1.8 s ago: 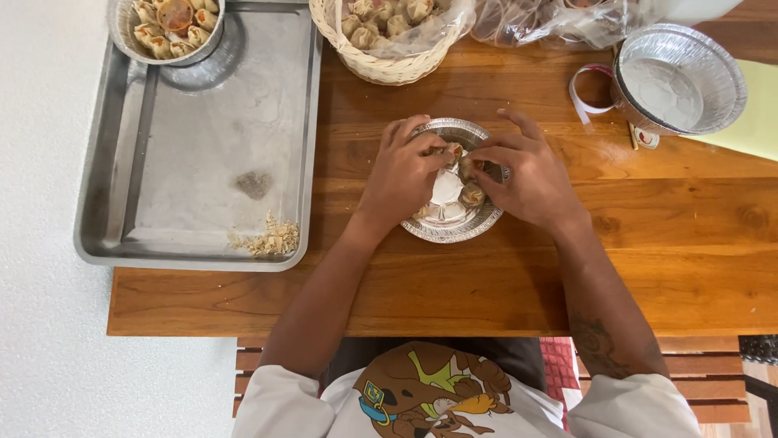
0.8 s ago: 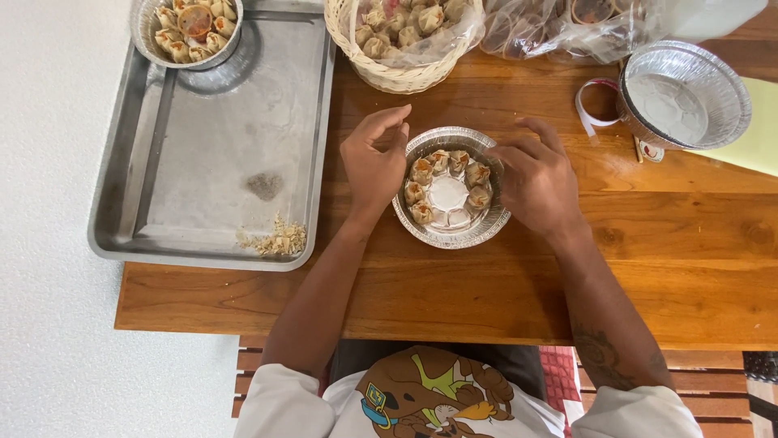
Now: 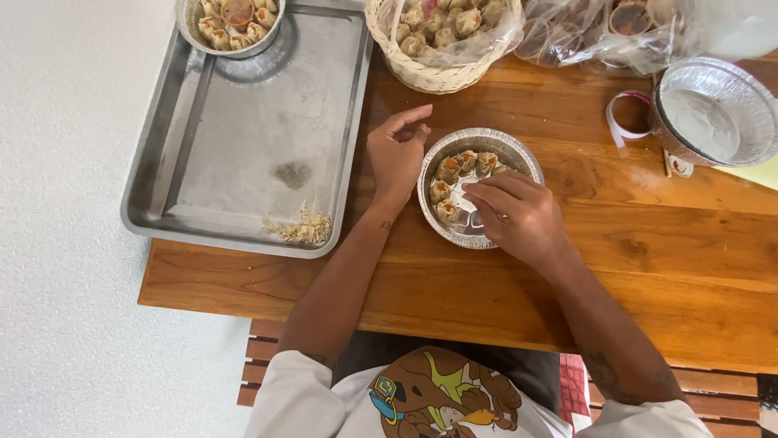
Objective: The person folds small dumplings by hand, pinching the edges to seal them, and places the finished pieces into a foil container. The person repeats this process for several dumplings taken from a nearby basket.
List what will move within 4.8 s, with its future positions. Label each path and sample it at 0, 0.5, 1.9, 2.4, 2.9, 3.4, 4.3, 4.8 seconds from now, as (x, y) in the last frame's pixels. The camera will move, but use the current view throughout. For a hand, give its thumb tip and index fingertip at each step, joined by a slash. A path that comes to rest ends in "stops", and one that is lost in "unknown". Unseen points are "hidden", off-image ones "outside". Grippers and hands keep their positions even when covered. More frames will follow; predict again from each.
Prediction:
small dumpling with orange topping: hidden hidden hidden outside (498, 94) (512, 148) stops
left hand: (423, 130)/(429, 105) (451, 123)/(450, 93) (464, 179)/(501, 157) (469, 175)/(501, 164) (451, 131)/(464, 89) (495, 140)/(502, 124) (506, 164)/(495, 143) (505, 165)/(495, 145)
right hand: (472, 191)/(465, 192) (500, 180)/(481, 176) outside outside (499, 116)/(514, 80) (510, 162)/(530, 133) stops

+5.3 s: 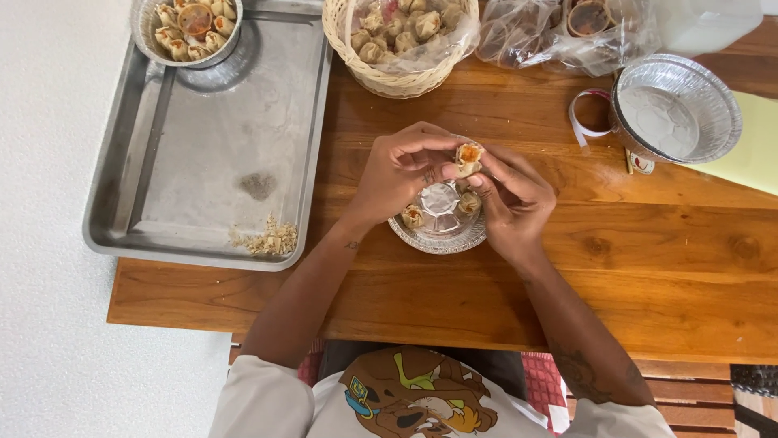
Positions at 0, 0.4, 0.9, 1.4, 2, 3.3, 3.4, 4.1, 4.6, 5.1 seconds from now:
small dumpling with orange topping: (468, 158) (453, 164) (446, 160) (448, 158) (455, 165) (453, 171) (450, 171) (456, 165) (449, 162) (444, 162)
left hand: (460, 170)/(461, 142) (453, 179)/(450, 149) (442, 175)/(439, 144) (445, 175)/(441, 145) (446, 169)/(446, 147) (459, 185)/(453, 151) (457, 184)/(447, 151) (455, 180)/(452, 144) (451, 176)/(447, 132) (448, 173)/(431, 118)
right hand: (470, 172)/(479, 149) (458, 176)/(466, 162) (620, 383)/(597, 387) (466, 172)/(477, 138) (461, 175)/(468, 148) (461, 173)/(461, 156) (460, 177)/(462, 155) (461, 175)/(473, 151) (494, 158)/(484, 147) (475, 171)/(488, 154)

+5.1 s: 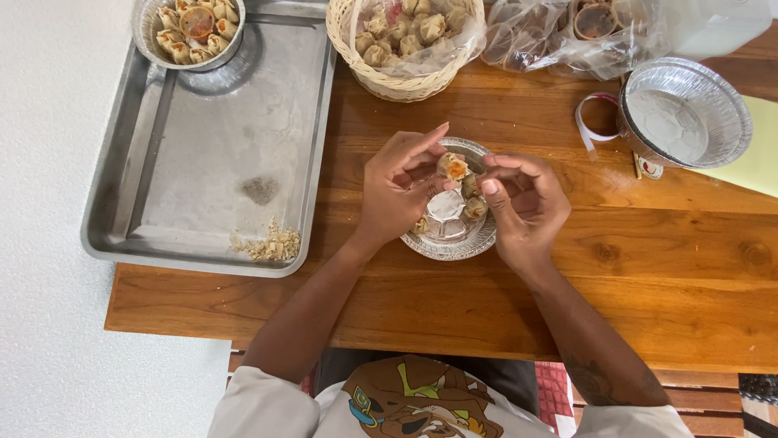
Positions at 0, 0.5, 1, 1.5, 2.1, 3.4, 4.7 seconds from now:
small dumpling with orange topping: (453, 168) (461, 172) (465, 177) (466, 174) (464, 180) (466, 180) (462, 172)
left hand: (458, 179)/(441, 123) (467, 193)/(459, 147) (463, 189)/(460, 159) (459, 180)/(458, 148) (452, 177)/(451, 161) (459, 184)/(459, 159) (461, 180)/(458, 156)
right hand: (485, 177)/(498, 159) (464, 183)/(474, 159) (464, 188)/(475, 161) (464, 186)/(474, 160) (458, 192)/(474, 154) (471, 181)/(473, 159) (471, 177)/(475, 156)

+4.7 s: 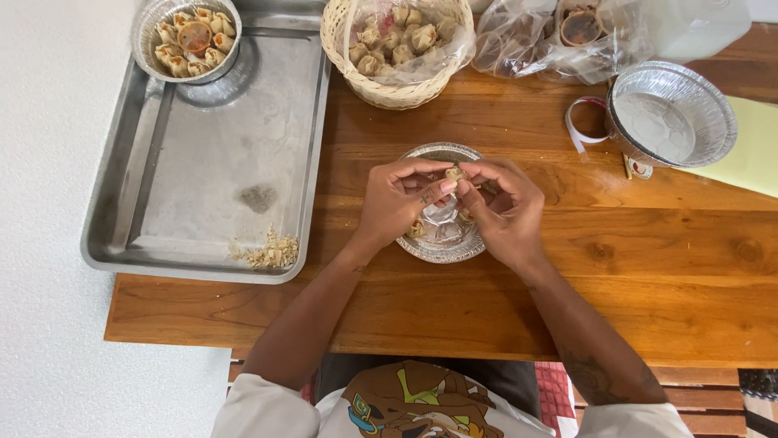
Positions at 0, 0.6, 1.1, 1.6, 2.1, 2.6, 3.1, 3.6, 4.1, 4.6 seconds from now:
small dumpling with orange topping: (455, 176) (454, 180) (452, 178) (456, 178) (457, 174) (453, 175) (432, 156) (418, 147) stops
left hand: (453, 184)/(451, 161) (448, 177)/(450, 166) (445, 173)/(447, 154) (448, 174)/(451, 156) (451, 179)/(449, 157) (450, 176)/(446, 152) (425, 157)/(422, 137) (413, 147)/(407, 131) stops
right hand: (464, 181)/(467, 160) (461, 185)/(463, 166) (454, 188)/(461, 160) (465, 183)/(470, 155) (461, 184)/(466, 156) (453, 195)/(467, 160) (455, 192)/(470, 167) (460, 189)/(472, 181) (478, 188)/(484, 191) (574, 144)/(571, 145)

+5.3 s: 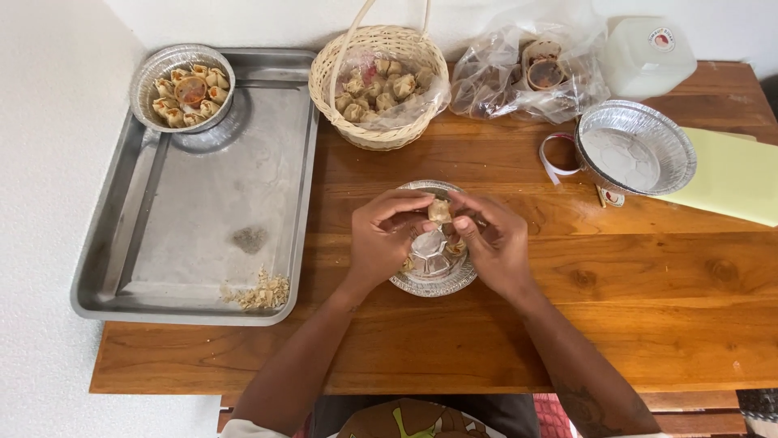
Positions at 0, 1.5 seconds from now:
right hand: (461, 214)/(454, 194) (443, 225)/(447, 203)

